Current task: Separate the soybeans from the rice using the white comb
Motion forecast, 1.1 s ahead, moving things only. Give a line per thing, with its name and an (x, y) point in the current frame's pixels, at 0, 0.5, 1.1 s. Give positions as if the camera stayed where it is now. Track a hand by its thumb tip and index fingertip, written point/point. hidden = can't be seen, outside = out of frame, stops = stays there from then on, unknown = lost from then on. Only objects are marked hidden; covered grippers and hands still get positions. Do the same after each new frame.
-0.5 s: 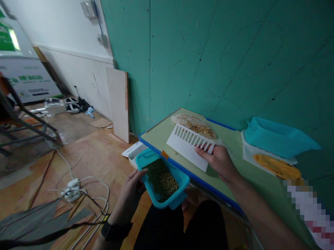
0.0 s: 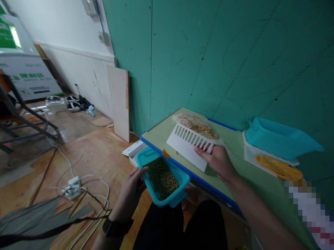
white slotted plastic comb: (189, 146) (181, 150) (207, 143)
right hand: (194, 148)/(194, 152) (187, 153)/(185, 154) (213, 144)/(212, 144)

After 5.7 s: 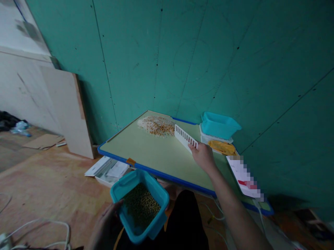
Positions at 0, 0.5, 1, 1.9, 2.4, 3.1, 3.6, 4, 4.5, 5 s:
white slotted plastic comb: (186, 139) (190, 140) (190, 151) (184, 139) (157, 150) (128, 132) (142, 125) (152, 122) (158, 121) (156, 123)
right hand: (190, 144)/(191, 146) (195, 144)/(195, 143) (198, 153)/(195, 151) (190, 143)/(189, 142) (172, 155)/(161, 150) (137, 138)/(136, 139) (152, 133)/(149, 133) (157, 128)/(158, 129) (161, 126)/(163, 126) (160, 127)/(161, 127)

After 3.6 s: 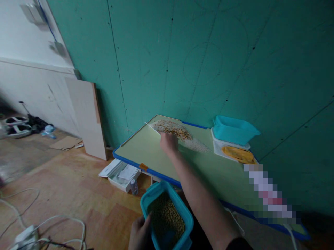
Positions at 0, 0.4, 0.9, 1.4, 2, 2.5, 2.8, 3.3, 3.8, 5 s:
white slotted plastic comb: (154, 130) (163, 127) (169, 126) (167, 128) (158, 128) (156, 129) (156, 130) stops
teal plastic container with beans: (167, 218) (167, 218) (167, 218) (162, 215) (145, 210) (144, 210) (144, 210) (144, 210) (144, 210) (137, 207)
left hand: (156, 212)/(153, 227) (155, 212)/(154, 226) (154, 212)/(154, 226) (149, 209)/(148, 222) (129, 204)/(130, 217) (127, 203)/(129, 214) (127, 202)/(126, 218) (126, 202)/(127, 216) (126, 202)/(126, 216) (119, 202)/(122, 212)
right hand: (163, 138)/(160, 138) (169, 133)/(169, 134) (173, 131)/(173, 131) (171, 132)/(172, 132) (165, 133)/(165, 133) (163, 133)/(163, 133) (162, 133)/(162, 133) (163, 133)/(163, 133) (163, 134)/(164, 134) (160, 134)/(161, 132)

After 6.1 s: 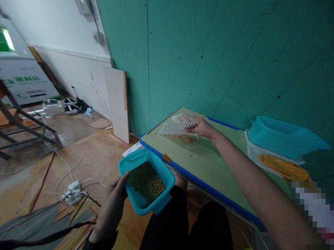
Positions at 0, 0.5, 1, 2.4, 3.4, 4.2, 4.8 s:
white slotted plastic comb: (178, 128) (170, 127) (177, 135) (172, 148) (187, 135) (181, 148) (184, 149)
teal plastic container with beans: (146, 181) (138, 173) (142, 175) (155, 175) (156, 178) (162, 182) (173, 193)
left hand: (133, 174)/(131, 187) (125, 166)/(124, 175) (127, 169)/(125, 180) (141, 163)/(143, 169) (142, 167)/(141, 175) (147, 171)/(145, 183) (158, 178)/(156, 192)
right hand: (184, 132)/(184, 129) (176, 130)/(175, 127) (183, 137)/(182, 134) (179, 154)/(177, 157) (193, 140)/(192, 138) (189, 152)/(185, 150) (192, 155)/(189, 153)

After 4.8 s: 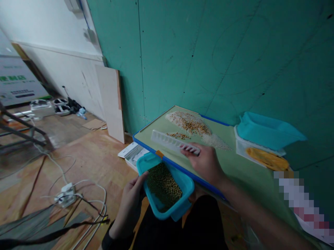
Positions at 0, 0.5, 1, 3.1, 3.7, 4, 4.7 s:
white slotted plastic comb: (175, 144) (174, 127) (173, 129) (172, 137) (173, 153) (199, 151) (195, 172)
teal plastic container with beans: (165, 185) (159, 189) (158, 191) (156, 184) stops
left hand: (150, 172)/(149, 185) (144, 179)/(144, 190) (144, 182)/(143, 190) (140, 174)/(142, 181) (138, 169)/(141, 178) (139, 171)/(141, 180) (140, 171)/(141, 181)
right hand: (182, 150)/(179, 148) (178, 131)/(180, 130) (178, 133)/(179, 132) (179, 142)/(180, 142) (180, 159)/(178, 162) (206, 158)/(203, 158) (205, 176)/(197, 175)

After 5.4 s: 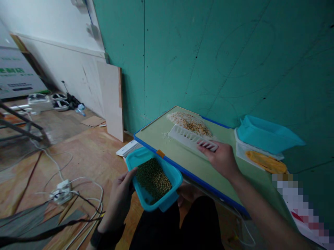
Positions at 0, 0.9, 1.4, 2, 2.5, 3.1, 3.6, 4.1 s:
white slotted plastic comb: (192, 142) (187, 138) (181, 140) (184, 143) (211, 162) (207, 160) (186, 152) (190, 145)
teal plastic container with beans: (154, 178) (156, 181) (156, 181) (158, 182) (165, 185) (163, 184) (158, 180) (155, 178)
left hand: (140, 168)/(139, 178) (140, 170)/(141, 177) (140, 170)/(141, 177) (143, 172)/(141, 181) (149, 172)/(149, 182) (149, 170)/(147, 183) (143, 168)/(144, 178) (140, 167)/(141, 176)
right hand: (198, 146)/(197, 147) (192, 142)/(192, 142) (188, 144)/(186, 142) (192, 147)/(191, 145) (219, 169)/(217, 171) (214, 170)/(210, 170) (193, 160)/(190, 159) (195, 152)/(194, 152)

